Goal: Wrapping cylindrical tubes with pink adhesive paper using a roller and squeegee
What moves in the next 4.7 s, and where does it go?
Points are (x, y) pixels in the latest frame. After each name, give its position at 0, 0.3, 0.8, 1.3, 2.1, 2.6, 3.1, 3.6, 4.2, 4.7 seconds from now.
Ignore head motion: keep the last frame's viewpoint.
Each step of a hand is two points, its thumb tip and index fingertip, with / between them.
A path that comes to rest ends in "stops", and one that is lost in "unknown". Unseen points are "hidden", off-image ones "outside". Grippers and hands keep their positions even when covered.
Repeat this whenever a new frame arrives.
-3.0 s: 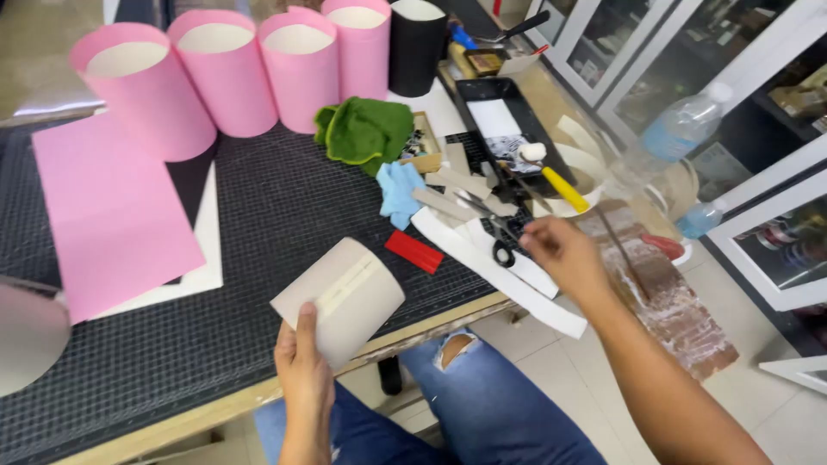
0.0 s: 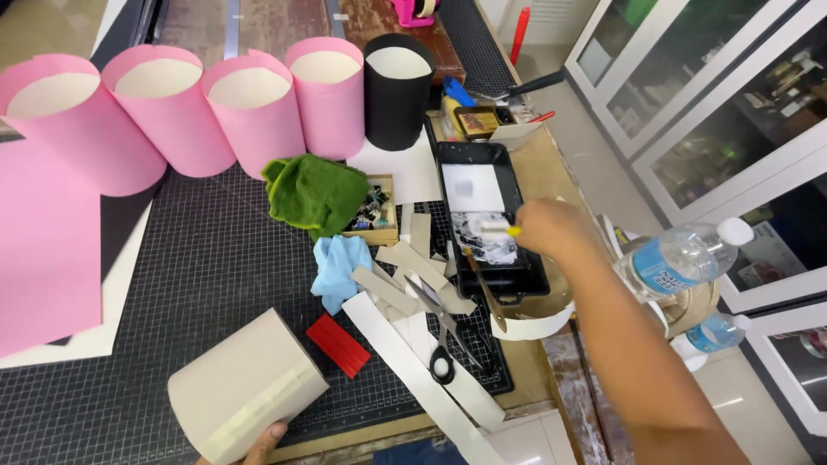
grey cardboard tube with taped seam: (248, 385) (248, 380) (250, 376) (248, 378) (233, 386) (219, 392) (204, 399) (214, 399) (218, 398) (211, 396)
small glue roller with yellow handle: (512, 231) (513, 240) (510, 215) (497, 213) (306, 385) (297, 389) (265, 403) (262, 413) (276, 415) (276, 411)
left hand: (283, 429)/(260, 410) (281, 427)/(256, 414) (266, 423)/(255, 402) (256, 429)/(244, 407) (237, 436)/(219, 394) (230, 440)/(219, 401) (230, 437)/(211, 390) (248, 437)/(228, 370) (252, 436)/(234, 372) (244, 432)/(229, 374)
right hand: (530, 235)/(528, 240) (530, 247)/(527, 240) (517, 226)/(518, 216) (507, 242)/(512, 217) (348, 387)/(313, 372) (333, 394)/(300, 379) (302, 411)/(270, 393) (299, 430)/(275, 401) (315, 428)/(292, 403) (314, 422)/(295, 400)

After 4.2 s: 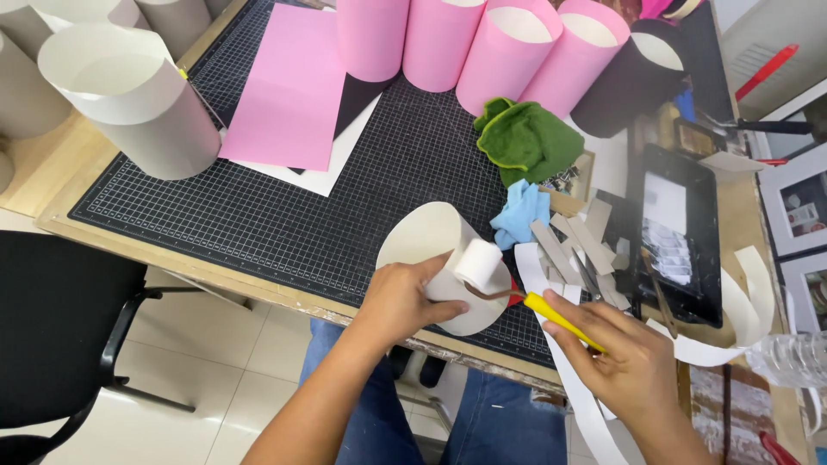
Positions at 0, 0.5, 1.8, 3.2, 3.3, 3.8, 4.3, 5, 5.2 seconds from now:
grey cardboard tube with taped seam: (443, 267) (444, 263) (446, 263) (435, 274) (435, 276) (434, 281) (432, 279) (395, 245) (400, 257)
small glue roller with yellow handle: (526, 297) (524, 295) (559, 315) (543, 312) (547, 315) (545, 311) (592, 325) (698, 240) (690, 238)
left hand: (461, 310)/(460, 254) (462, 303)/(461, 253) (452, 300)/(449, 270) (412, 326)/(430, 281) (412, 327)/(429, 286) (412, 335)/(422, 294) (400, 326)/(399, 310) (365, 270)/(362, 246) (338, 230)/(338, 264)
right hand: (553, 324)/(552, 293) (546, 319)/(549, 293) (581, 342)/(583, 311) (568, 342)/(561, 303) (575, 342)/(566, 308) (570, 335)/(561, 308) (613, 355)/(611, 318) (710, 254)/(701, 245) (697, 251)/(699, 243)

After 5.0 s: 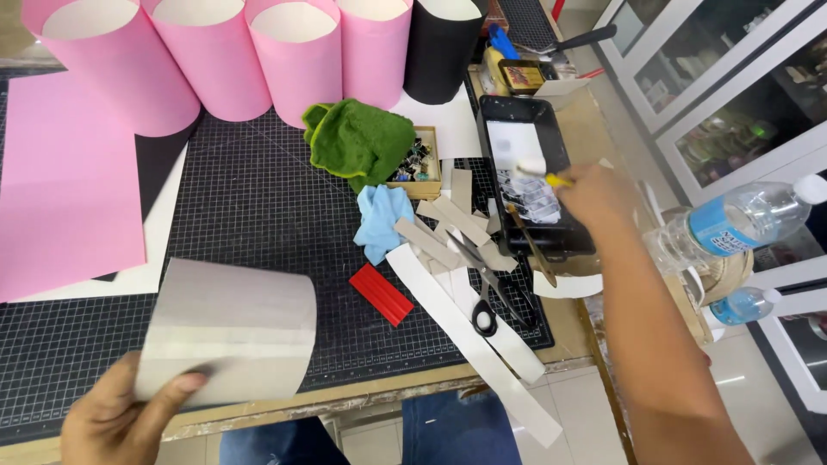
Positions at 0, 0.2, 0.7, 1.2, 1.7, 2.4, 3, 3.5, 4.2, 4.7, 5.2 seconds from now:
grey cardboard tube with taped seam: (230, 332) (243, 342) (271, 363) (259, 372) (249, 379) (252, 378) (253, 373) (253, 378) (267, 401) (270, 402) (251, 382)
small glue roller with yellow handle: (552, 180) (546, 180) (386, 364) (368, 393) (345, 394) (293, 333) (283, 348) (297, 343) (271, 341) (270, 348) (355, 305)
left hand: (199, 381)/(187, 353) (144, 352)/(156, 395) (139, 347)/(192, 378) (168, 342)/(169, 392) (161, 348)/(160, 397) (164, 352)/(154, 400) (163, 354)/(191, 375) (167, 349)/(183, 381) (201, 323)/(212, 366) (194, 324)/(213, 365) (153, 344)/(151, 397)
right hand: (565, 190)/(557, 182) (555, 191)/(555, 180) (426, 403)/(404, 350) (402, 431)/(379, 378) (379, 429)/(359, 384) (319, 357)/(312, 324) (311, 382)/(298, 352) (334, 361)/(316, 339) (309, 333)/(278, 325) (308, 341)/(278, 333) (389, 327)/(375, 294)

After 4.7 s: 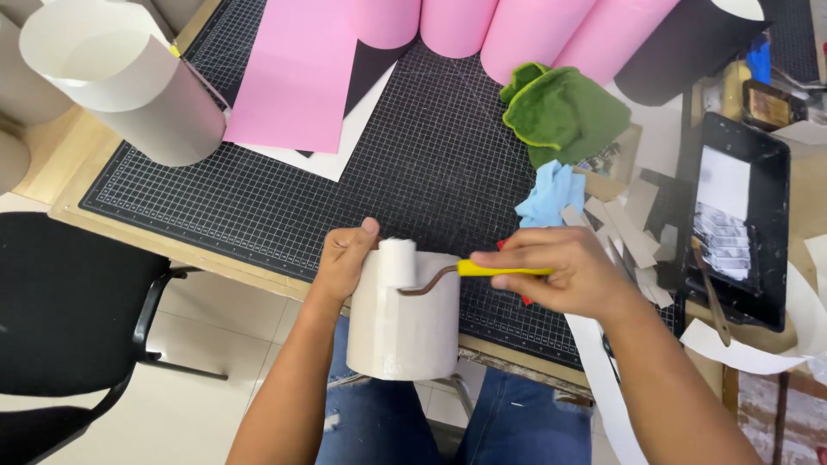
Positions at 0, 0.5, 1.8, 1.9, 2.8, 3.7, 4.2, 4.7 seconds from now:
grey cardboard tube with taped seam: (403, 314) (409, 289) (410, 292) (413, 290) (404, 278) (381, 272) (380, 274) (404, 283)
small glue roller with yellow handle: (460, 267) (529, 265) (533, 392) (531, 354) (494, 316) (528, 315) (471, 318) (533, 337)
left hand: (370, 220)/(369, 261) (353, 220)/(332, 263) (358, 231)/(333, 276) (368, 228)/(342, 275) (361, 208)/(354, 246) (341, 210)/(334, 246) (344, 212)/(338, 245) (377, 211)/(341, 246)
right hand: (493, 276)/(475, 258) (558, 299)/(552, 263) (567, 438)/(557, 385) (567, 410)/(554, 352) (533, 321)/(510, 311) (557, 335)/(546, 314) (504, 333)/(489, 314) (573, 354)/(552, 327)

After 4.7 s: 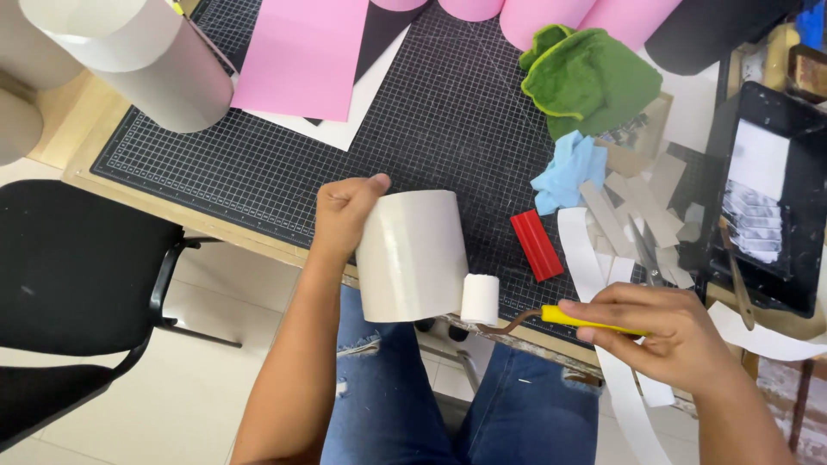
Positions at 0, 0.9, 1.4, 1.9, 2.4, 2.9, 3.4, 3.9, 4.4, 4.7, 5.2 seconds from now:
grey cardboard tube with taped seam: (411, 256) (426, 255) (430, 251) (439, 247) (443, 247) stops
small glue roller with yellow handle: (543, 314) (504, 256) (533, 324) (556, 343) (546, 338) (541, 323) (534, 307) (542, 261) (540, 307) (541, 297) (542, 254)
left hand: (385, 180)/(347, 216) (405, 189)/(377, 240) (424, 181)/(397, 232) (429, 170)/(397, 221) (447, 168)/(412, 216) (455, 164)/(421, 212) (453, 165)/(417, 213) (464, 184)/(438, 215) (449, 182)/(429, 211) stops
right hand: (584, 332)/(563, 304) (524, 303)/(526, 258) (558, 372)/(557, 322) (578, 393)/(580, 345) (567, 385)/(570, 337) (561, 370)/(564, 325) (555, 356)/(557, 306) (558, 312)/(563, 265) (559, 359)/(562, 304) (563, 347)/(564, 293) (558, 308)/(565, 257)

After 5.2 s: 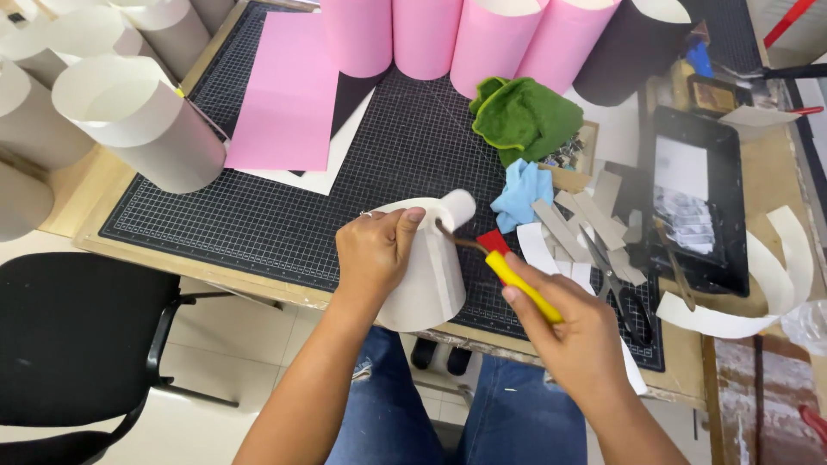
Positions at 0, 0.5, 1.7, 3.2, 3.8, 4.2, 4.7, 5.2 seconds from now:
grey cardboard tube with taped seam: (417, 266) (412, 257) (417, 261) (368, 268) (389, 283) (347, 296) (259, 313) (182, 320)
small glue roller with yellow handle: (491, 257) (521, 337) (512, 342) (564, 331) (721, 278) hidden hidden hidden
left hand: (414, 212)/(402, 236) (383, 190)/(368, 234) (396, 195)/(377, 241) (289, 221)/(318, 246) (285, 240)/(322, 273) (231, 262)/(288, 288) (121, 324)/(198, 327) (42, 356)/(129, 359)
right hand: (510, 300)/(510, 257) (546, 377)/(539, 333) (535, 380)/(528, 337) (588, 363)/(586, 328) (722, 299)/(734, 287) (672, 250)/(673, 255) (344, 195)/(355, 193) (302, 172)/(297, 144)

